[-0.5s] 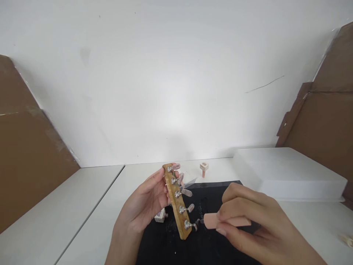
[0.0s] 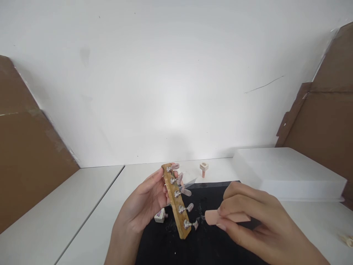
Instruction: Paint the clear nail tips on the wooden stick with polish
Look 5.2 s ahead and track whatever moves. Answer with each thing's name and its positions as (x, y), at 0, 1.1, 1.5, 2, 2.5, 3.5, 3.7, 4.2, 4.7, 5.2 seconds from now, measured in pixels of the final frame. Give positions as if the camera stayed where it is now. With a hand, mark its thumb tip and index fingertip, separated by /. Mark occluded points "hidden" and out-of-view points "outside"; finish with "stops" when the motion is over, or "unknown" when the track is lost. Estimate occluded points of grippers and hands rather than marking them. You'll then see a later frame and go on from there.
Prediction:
wooden stick with clear nail tips: (177, 202) (177, 201) (176, 204) (176, 204) (175, 204) (179, 220) (184, 222) (188, 225) (187, 219) (186, 218)
peach-handled nail polish brush: (226, 216) (225, 219) (224, 216) (224, 216) (224, 216) (229, 208) (228, 208) (227, 204) stops
left hand: (166, 167)/(176, 165) (167, 167)/(176, 165) (166, 168)/(175, 166) (165, 169)/(174, 166) (165, 169)/(174, 165) (171, 180)/(184, 177) (176, 183)/(189, 180) (182, 191)/(194, 184) (182, 193)/(193, 185) (182, 196)/(193, 185)
right hand: (217, 210)/(223, 226) (218, 214)/(222, 229) (217, 211)/(226, 228) (217, 210)/(226, 227) (219, 210)/(225, 228) (225, 206)/(228, 215) (226, 205)/(229, 213) (224, 203)/(230, 209) (225, 202)/(231, 210) (223, 203)/(227, 210)

